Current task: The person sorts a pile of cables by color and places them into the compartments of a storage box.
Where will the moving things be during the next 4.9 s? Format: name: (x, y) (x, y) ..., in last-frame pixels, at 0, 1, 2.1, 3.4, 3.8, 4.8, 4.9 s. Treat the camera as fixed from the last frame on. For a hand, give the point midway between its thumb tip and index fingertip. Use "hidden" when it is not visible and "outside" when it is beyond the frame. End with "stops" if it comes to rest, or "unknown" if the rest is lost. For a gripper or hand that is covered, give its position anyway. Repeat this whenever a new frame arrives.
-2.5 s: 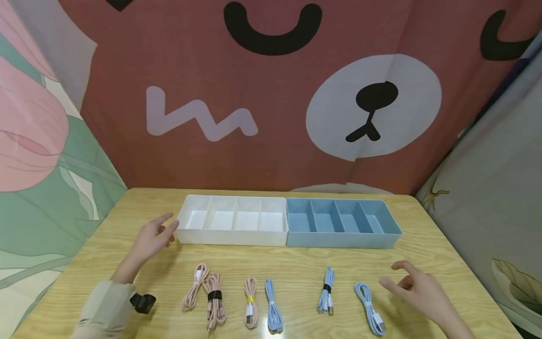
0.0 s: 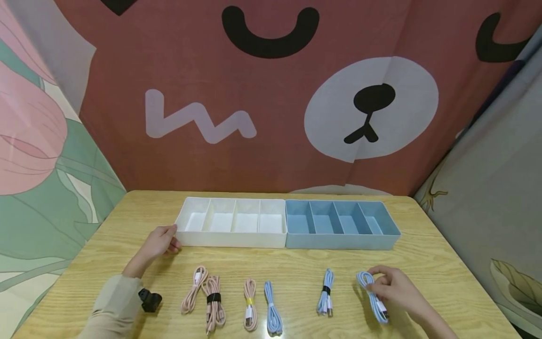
light blue coiled cable: (373, 297) (367, 276) (351, 247) (333, 220) (327, 215) (312, 213) (311, 213)
right hand: (367, 281) (365, 259) (349, 234) (333, 207) (327, 202) (314, 203) (313, 204)

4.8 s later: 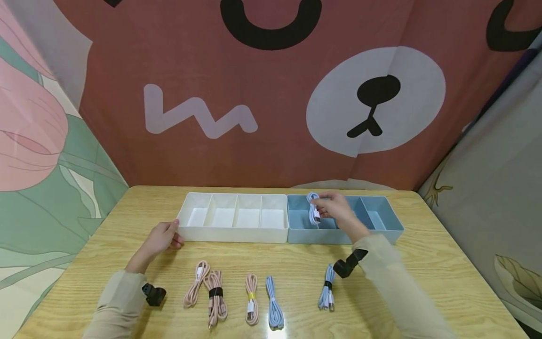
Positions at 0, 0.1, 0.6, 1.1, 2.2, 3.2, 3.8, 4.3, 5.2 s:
light blue coiled cable: (314, 209) (312, 209) (307, 213) (309, 214) (299, 221) stops
right hand: (316, 198) (315, 200) (314, 202) (312, 206) (323, 210) (330, 221) (335, 236) (340, 246) (335, 270)

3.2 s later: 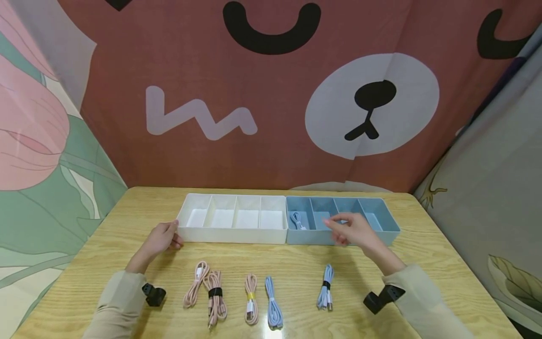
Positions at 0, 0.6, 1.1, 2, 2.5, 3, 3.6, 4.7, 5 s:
light blue cable with black strap: (326, 287) (326, 287) (326, 287) (326, 287) (326, 287) (328, 289) (329, 289) (333, 267) (333, 259)
right hand: (328, 222) (333, 235) (338, 246) (333, 270) (329, 273) (327, 276) (332, 272) (340, 252) (341, 245)

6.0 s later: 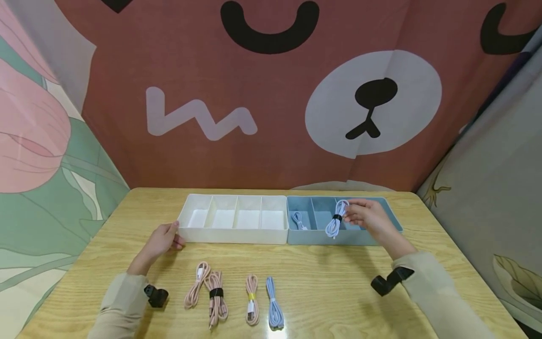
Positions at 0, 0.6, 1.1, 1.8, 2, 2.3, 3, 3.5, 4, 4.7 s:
right hand: (348, 204) (345, 198) (338, 202) (339, 208) (339, 209) (337, 213) (332, 226) (325, 234) (312, 243) (295, 256)

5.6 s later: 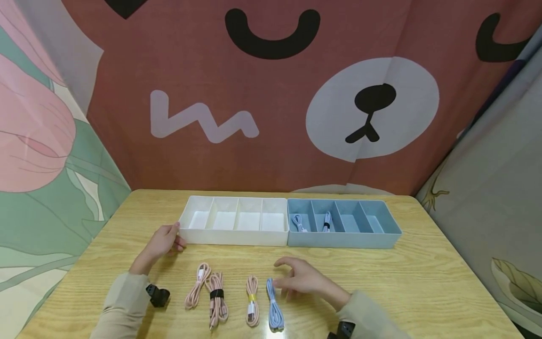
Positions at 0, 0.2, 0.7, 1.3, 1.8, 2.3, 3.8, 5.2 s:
light blue coiled cable: (274, 304) (274, 304) (274, 304) (276, 304) (277, 303) (279, 300) (294, 276) (314, 258)
right hand: (274, 274) (272, 278) (267, 286) (267, 291) (267, 292) (270, 288) (289, 260) (309, 242)

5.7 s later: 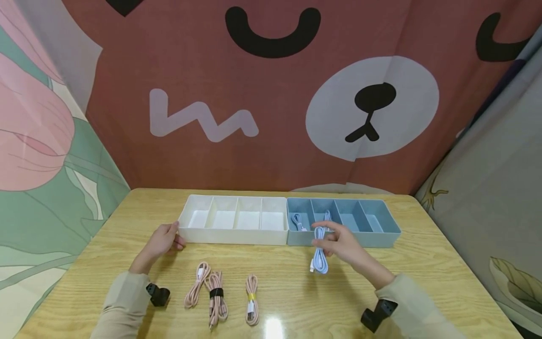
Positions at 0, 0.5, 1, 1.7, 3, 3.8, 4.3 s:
light blue coiled cable: (319, 250) (325, 240) (333, 232) (342, 223) (356, 216) (358, 215) (349, 222)
right hand: (314, 235) (320, 225) (328, 217) (338, 208) (357, 200) (362, 200) (364, 200)

